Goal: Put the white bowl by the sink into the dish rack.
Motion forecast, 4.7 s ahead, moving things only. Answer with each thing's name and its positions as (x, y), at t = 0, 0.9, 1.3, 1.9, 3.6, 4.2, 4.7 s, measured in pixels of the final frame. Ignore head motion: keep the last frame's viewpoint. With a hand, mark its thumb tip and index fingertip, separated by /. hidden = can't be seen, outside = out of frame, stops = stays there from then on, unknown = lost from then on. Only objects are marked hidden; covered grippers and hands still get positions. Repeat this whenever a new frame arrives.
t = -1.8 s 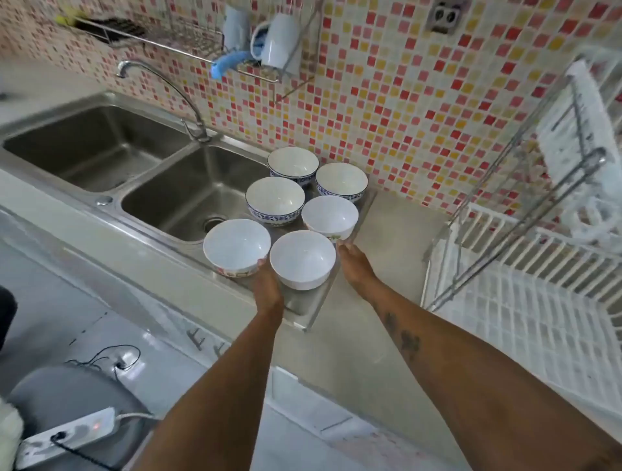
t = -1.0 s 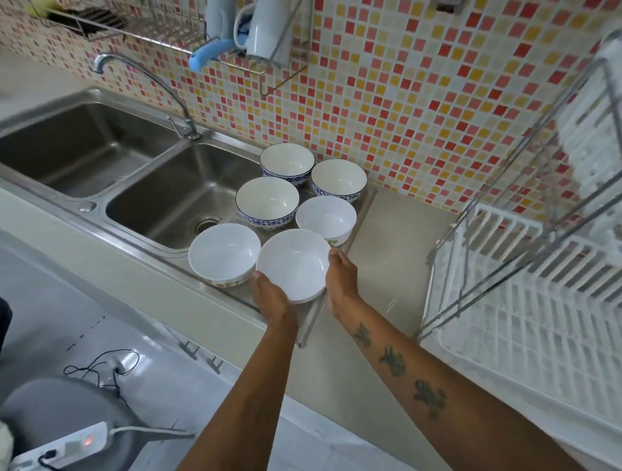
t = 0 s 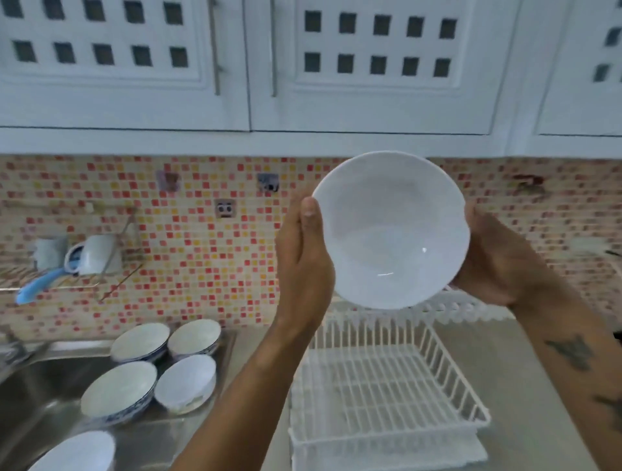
white bowl with green print: (391, 230) (432, 264) (432, 270) (428, 273) stops
white bowl with orange print: (78, 454) (78, 454) (78, 454) (78, 454) outside (180, 357) (419, 256)
left hand: (305, 203)/(329, 189) (407, 280)/(396, 287) (414, 306)/(384, 316) unknown
right hand: (468, 204)/(401, 191) (442, 290)/(427, 240) (443, 294)/(427, 242) unknown

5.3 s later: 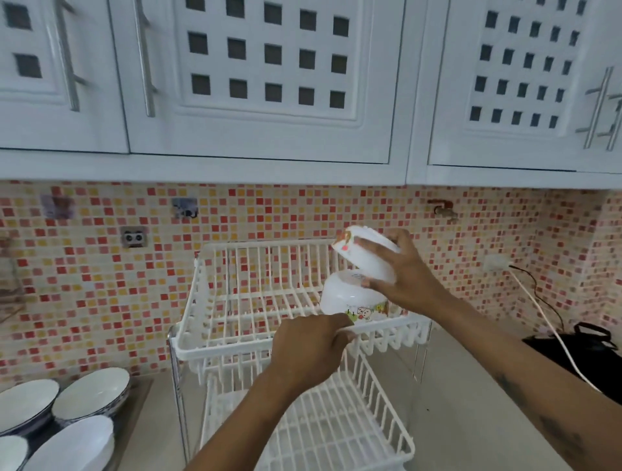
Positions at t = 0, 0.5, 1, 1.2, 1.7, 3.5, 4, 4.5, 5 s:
white bowl with orange print: (367, 253) (346, 278) (346, 289) (346, 290) (352, 302) stops
white bowl with floral print: (73, 447) (73, 447) (73, 447) (73, 447) (73, 447) (45, 412) (173, 333) (359, 218) (363, 257)
left hand: (354, 326)/(348, 326) (354, 324)/(350, 322) (352, 326)/(352, 322) (354, 326)/(353, 320) (255, 313)/(264, 308) (2, 425)/(23, 415) unknown
right hand: (361, 282)/(359, 237) (354, 307)/(339, 260) (362, 320)/(344, 269) (359, 319)/(344, 272) (257, 255)/(251, 251) (96, 373)/(90, 366) unknown

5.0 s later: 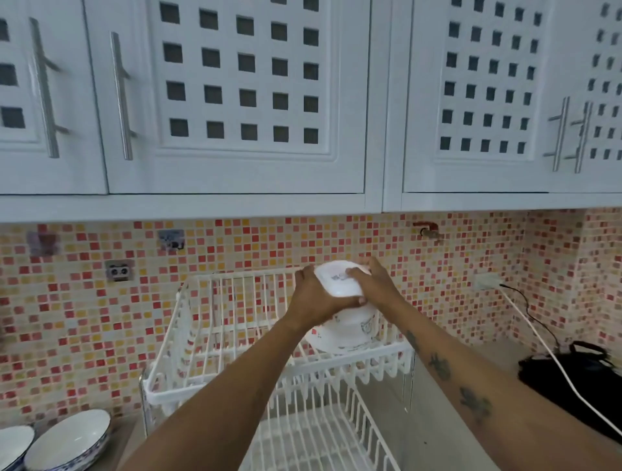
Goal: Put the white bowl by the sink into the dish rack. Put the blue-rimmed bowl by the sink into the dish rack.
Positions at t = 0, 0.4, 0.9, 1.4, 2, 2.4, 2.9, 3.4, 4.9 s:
white bowl with floral print: (342, 286) (338, 302) (338, 309) (310, 311) stops
blue-rimmed patterned bowl: outside outside outside outside outside outside outside outside (215, 257)
left hand: (368, 300)/(325, 270) (358, 314)/(318, 283) (365, 318)/(320, 285) (236, 273)/(232, 271) outside outside outside outside (137, 214)/(230, 245)
right hand: (348, 269)/(353, 266) (349, 283)/(347, 279) (358, 281)/(352, 284) (252, 256)/(264, 276) outside outside outside outside (291, 224)/(265, 198)

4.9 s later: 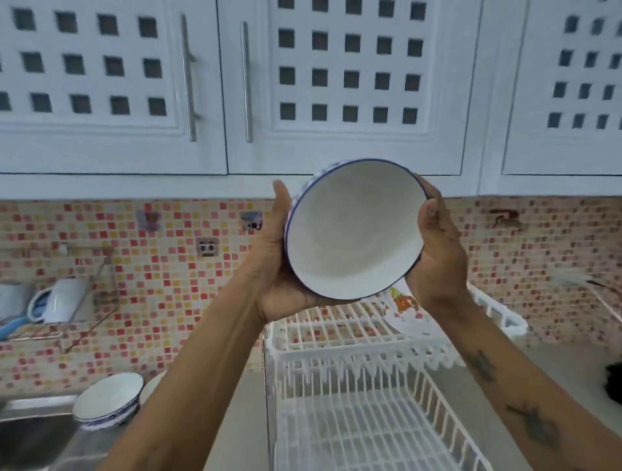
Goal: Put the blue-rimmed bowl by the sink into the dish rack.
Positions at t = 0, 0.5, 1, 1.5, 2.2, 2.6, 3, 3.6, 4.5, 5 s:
blue-rimmed patterned bowl: (356, 229) (330, 276) (327, 307) (327, 313) (327, 322) stops
blue-rimmed floral bowl: (152, 389) (152, 389) (152, 389) (152, 389) (152, 389) (152, 389) (152, 389) (152, 389) (154, 359) (211, 332)
left hand: (286, 188)/(358, 220) (344, 276)/(330, 271) (342, 322)/(306, 280) (343, 328)/(305, 279) (161, 274)/(164, 280) (96, 373)/(107, 386) (78, 403)/(100, 413) (137, 400)/(140, 400) (108, 365)/(123, 358) unknown
right hand: (428, 199)/(400, 175) (339, 287)/(333, 254) (342, 333)/(335, 267) (342, 344)/(330, 279) (151, 249)/(163, 240) (136, 342)/(158, 344) (195, 359)/(202, 368) (203, 361)/(195, 377) (192, 338)/(183, 333) unknown

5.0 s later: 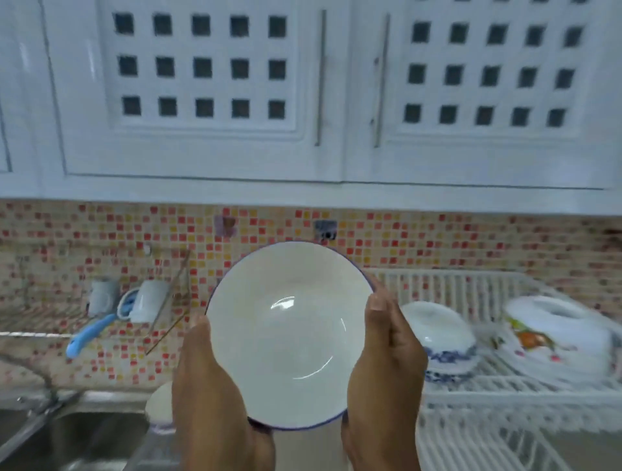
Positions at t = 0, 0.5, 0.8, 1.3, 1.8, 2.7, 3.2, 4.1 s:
blue-rimmed floral bowl: (316, 355) (554, 311) (577, 274) (472, 295) (442, 316) (432, 329) stops

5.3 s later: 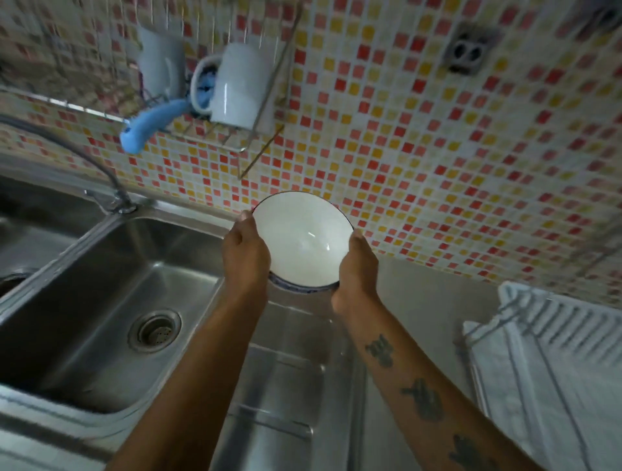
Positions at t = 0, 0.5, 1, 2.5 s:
blue-rimmed banded bowl: (302, 241) hidden hidden outside

